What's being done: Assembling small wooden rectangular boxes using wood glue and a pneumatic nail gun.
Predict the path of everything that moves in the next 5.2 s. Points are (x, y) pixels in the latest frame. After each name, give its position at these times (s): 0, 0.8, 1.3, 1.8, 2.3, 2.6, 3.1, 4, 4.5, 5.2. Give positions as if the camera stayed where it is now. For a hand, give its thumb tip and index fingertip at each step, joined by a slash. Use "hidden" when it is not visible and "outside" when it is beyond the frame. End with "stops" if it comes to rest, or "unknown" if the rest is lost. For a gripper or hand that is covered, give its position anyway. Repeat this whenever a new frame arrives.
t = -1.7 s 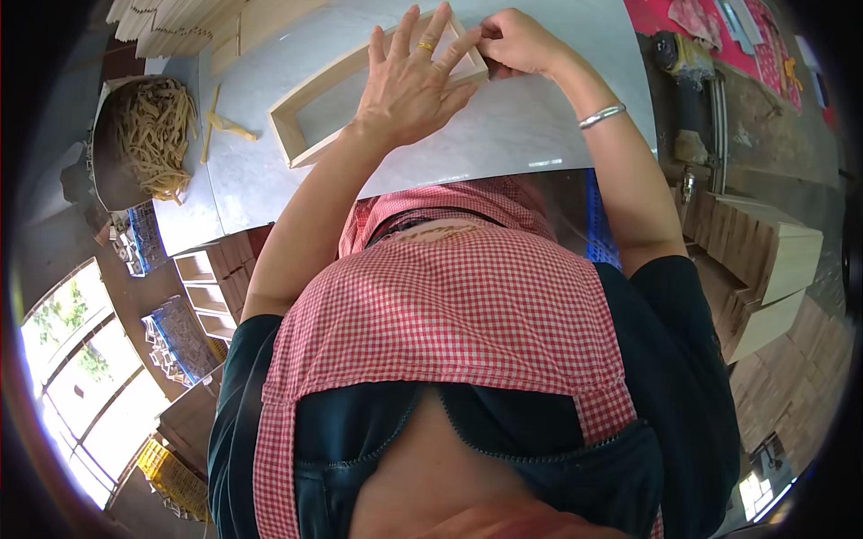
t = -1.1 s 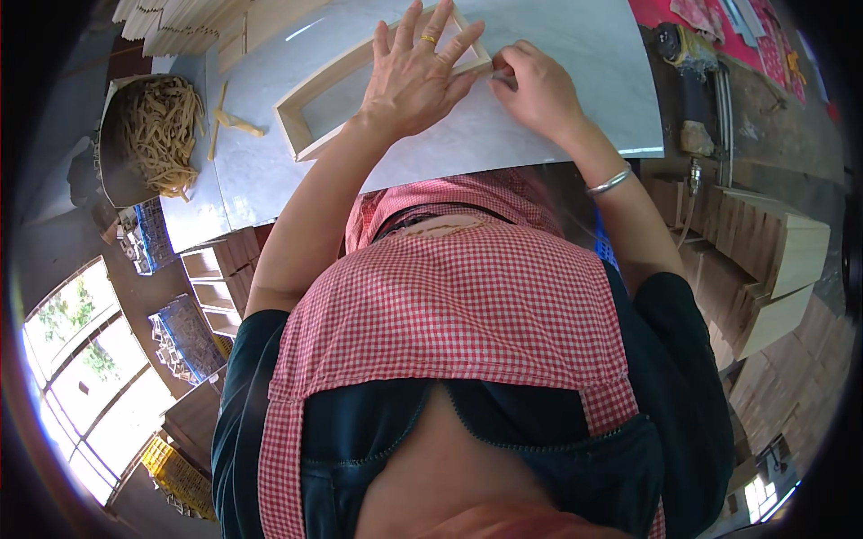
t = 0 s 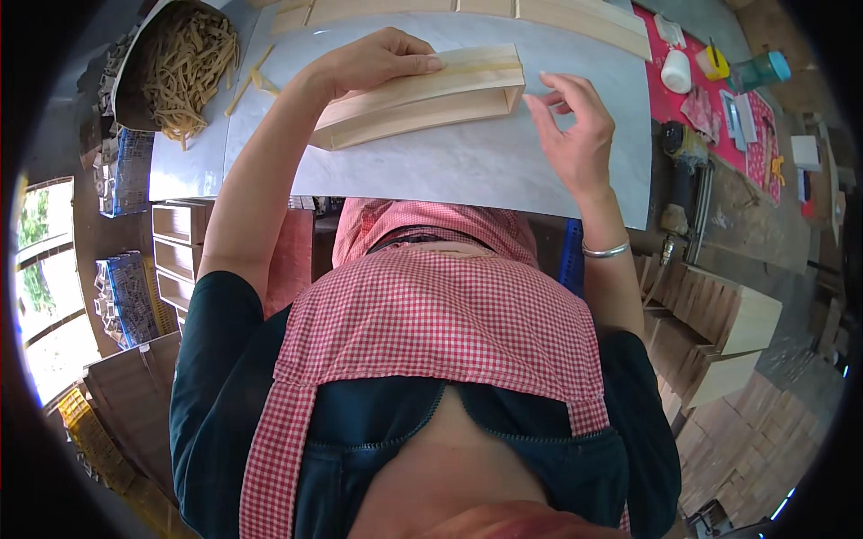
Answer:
white glue bottle with red nozzle: (677, 71) (677, 71) (677, 71) (677, 71) (677, 71) (677, 71) (670, 62) (443, 99) (345, 127) (336, 84)
left hand: (438, 63)/(433, 81) (453, 91)/(465, 44) (448, 97)/(464, 47) (449, 111)/(477, 66) (480, 126)/(505, 96) (492, 128)/(521, 104) (486, 140)/(509, 108) (351, 150)/(341, 124) (348, 159)/(333, 135) (347, 160)/(337, 145)
right hand: (531, 99)/(539, 79) (517, 75)/(522, 60) (539, 79)/(536, 77) (575, 103)/(575, 109) (525, 119)/(525, 117) (521, 123)/(524, 115) (660, 65)/(675, 76) (488, 103)/(515, 72) (391, 125)/(411, 81) (373, 85)/(398, 47)

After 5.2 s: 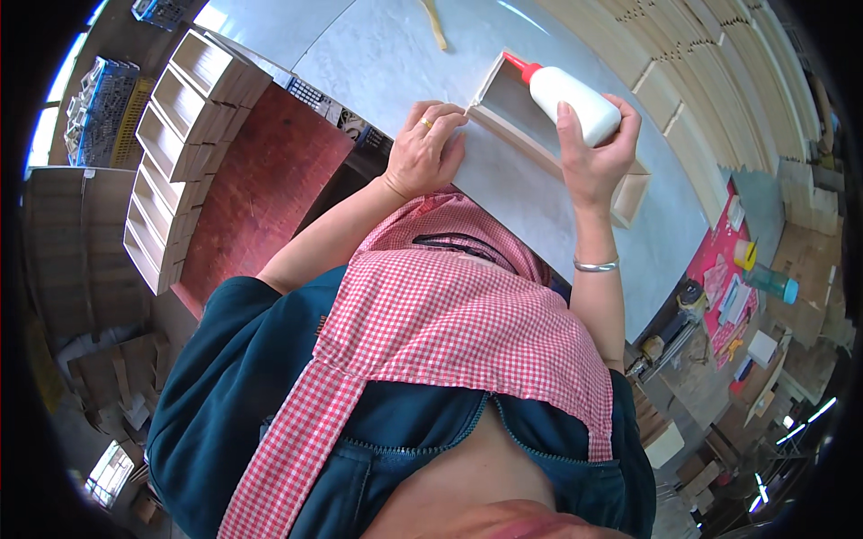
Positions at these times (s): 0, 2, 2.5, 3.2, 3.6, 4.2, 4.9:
white glue bottle with red nozzle: (570, 102) (667, 255) (623, 246) (579, 189) (621, 244) (651, 287) (735, 248)
left hand: (459, 137)/(467, 119) (448, 129)/(458, 113) (451, 129)/(461, 115) (454, 131)/(465, 119) (451, 130)/(463, 118) (445, 128)/(456, 116) (424, 125)/(441, 107)
right hand: (558, 108)/(602, 99) (661, 255)/(689, 265) (622, 255)/(651, 250) (569, 195)/(612, 185) (614, 248)/(651, 245) (647, 290)/(674, 294) (726, 249)/(736, 261)

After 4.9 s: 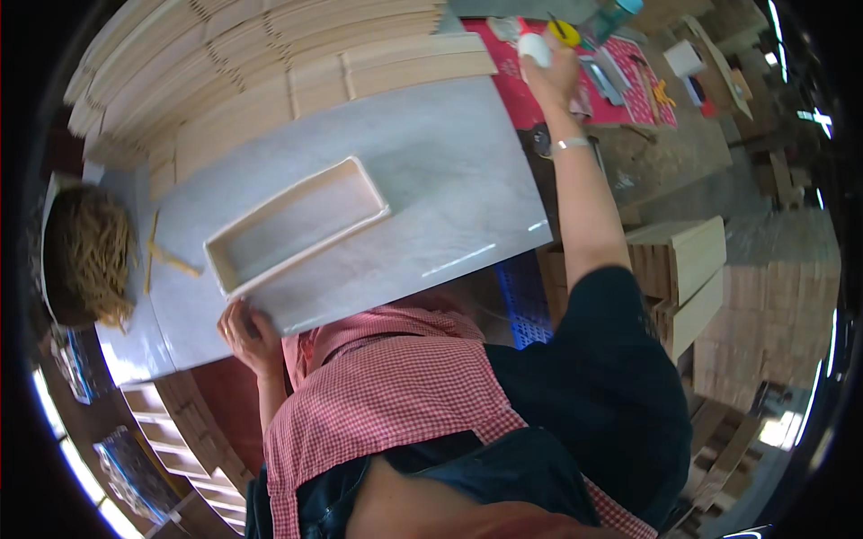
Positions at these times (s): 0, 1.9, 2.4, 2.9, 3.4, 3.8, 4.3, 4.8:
rectangular wooden box frame: (297, 226) (297, 226) (297, 226) (297, 226) (297, 226) (297, 226) (308, 251) (306, 254)
white glue bottle with red nozzle: (534, 49) (525, 69) stops
thin flat wooden panel: (418, 65) (318, 249) (280, 205) (288, 216) (286, 225) (286, 227) (295, 221) (293, 223)
left hand: (250, 316)/(240, 300) (227, 287)/(235, 269) (205, 305)/(203, 295) (237, 291)/(230, 285) (234, 297)/(229, 291) (231, 298)/(226, 293) stops
right hand: (526, 62)/(549, 55) (349, 288)/(303, 244) (356, 205)/(305, 159) (363, 205)/(315, 170) (362, 208)/(316, 173) (357, 191)/(329, 168) (402, 204)/(404, 205) (400, 207)/(405, 210)

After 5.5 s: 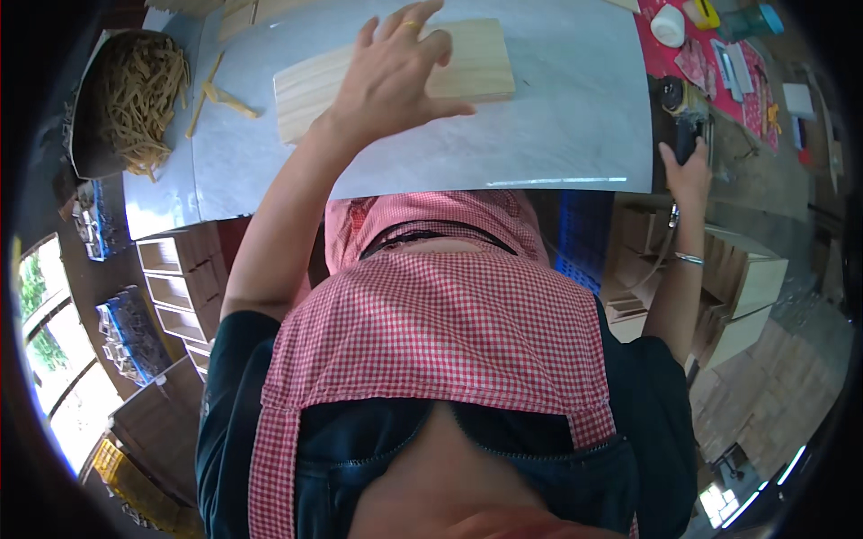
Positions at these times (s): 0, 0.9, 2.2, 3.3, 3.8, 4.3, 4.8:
rectangular wooden box frame: (452, 102) (360, 124) (440, 112) (351, 111) (358, 106) (350, 92) (417, 92)
thin flat wooden panel: (394, 78) (394, 84) (430, 73) (390, 71) (389, 64) (347, 77) (441, 61)
yellow pneumatic nail gun: (685, 105) (612, 103) (568, 87) (442, 101) (444, 100) (487, 132) (545, 183)
left hand: (462, 99)/(441, 51) (489, 101)/(463, 62) (404, 113)/(385, 81) (367, 138)/(353, 89) (375, 136)/(366, 72) (395, 189)/(347, 136) (359, 9)/outside
right hand: (669, 142)/(692, 140) (601, 160)/(611, 162) (562, 147)/(574, 150) (443, 171)/(457, 156) (438, 178)/(457, 162) (478, 193)/(491, 173) (526, 230)/(544, 207)

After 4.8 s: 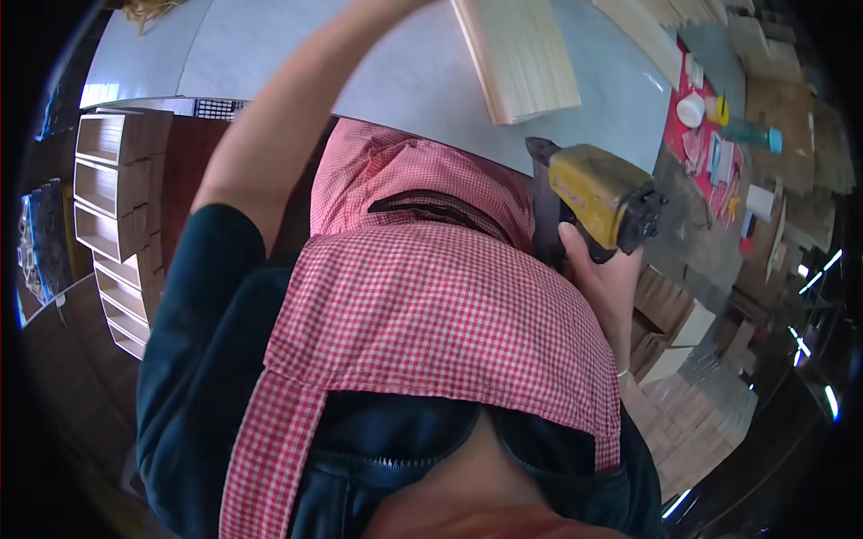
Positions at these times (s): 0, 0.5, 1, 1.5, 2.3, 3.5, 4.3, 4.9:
rectangular wooden box frame: (488, 65) (490, 80) (483, 77) (482, 77) (487, 84) (498, 91) (496, 85) (525, 78)
thin flat wooden panel: (523, 51) (527, 66) (523, 61) (520, 65) (526, 70) (537, 72) (532, 73) (535, 42)
yellow pneumatic nail gun: (596, 195) (582, 196) (575, 194) (575, 193) (633, 162) (610, 150) (637, 166) (680, 167)
left hand: outside outside outside outside outside outside outside (534, 85)/(522, 23)
right hand: (569, 228)/(580, 214) (548, 224)/(563, 217) (539, 221)/(556, 213) (538, 222)/(561, 206) (608, 201)/(613, 190) (588, 191)/(596, 202) (609, 199)/(611, 210) (650, 193)/(650, 197)

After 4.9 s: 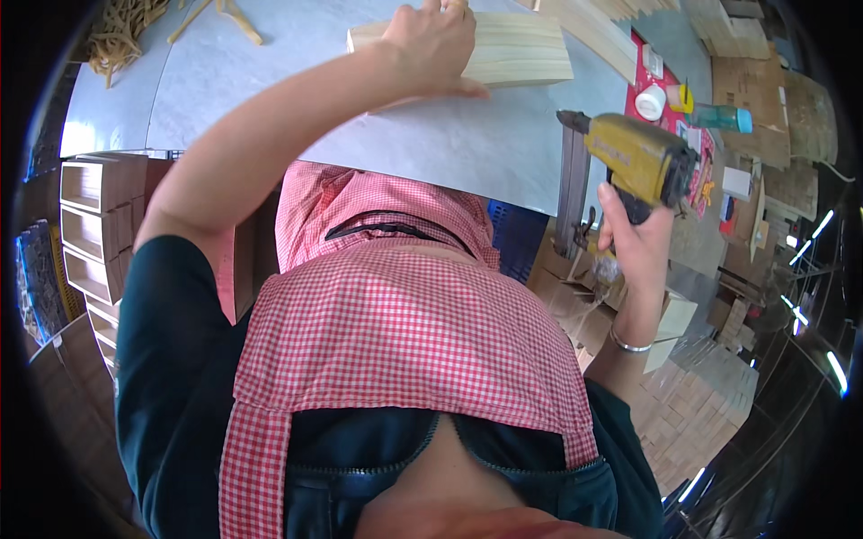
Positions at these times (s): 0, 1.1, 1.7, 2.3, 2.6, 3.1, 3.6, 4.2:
rectangular wooden box frame: (465, 89) (466, 91) (374, 74) (375, 75) (382, 75) (381, 75) (449, 51) (393, 47)
thin flat wooden panel: (472, 51) (466, 54) (449, 43) (447, 42) (425, 33) (415, 33) (449, 13) (393, 39)
yellow pneumatic nail gun: (634, 159) (596, 94) (509, 99) (512, 98) (491, 53) (483, 43) (681, 114) hidden
left hand: (475, 95)/(457, 34) (445, 91)/(448, 23) (397, 111)/(357, 17) (399, 108)/(359, 18) (402, 109)/(364, 20) (402, 108)/(366, 23) (345, 51)/(333, 49) (277, 83)/(281, 87)
right hand: (602, 190)/(605, 194) (579, 131)/(589, 142) (475, 157)/(487, 148) (461, 151)/(480, 152) (453, 115)/(470, 112) (451, 104)/(468, 94) (649, 152)/(666, 141) (630, 146)/(635, 144)

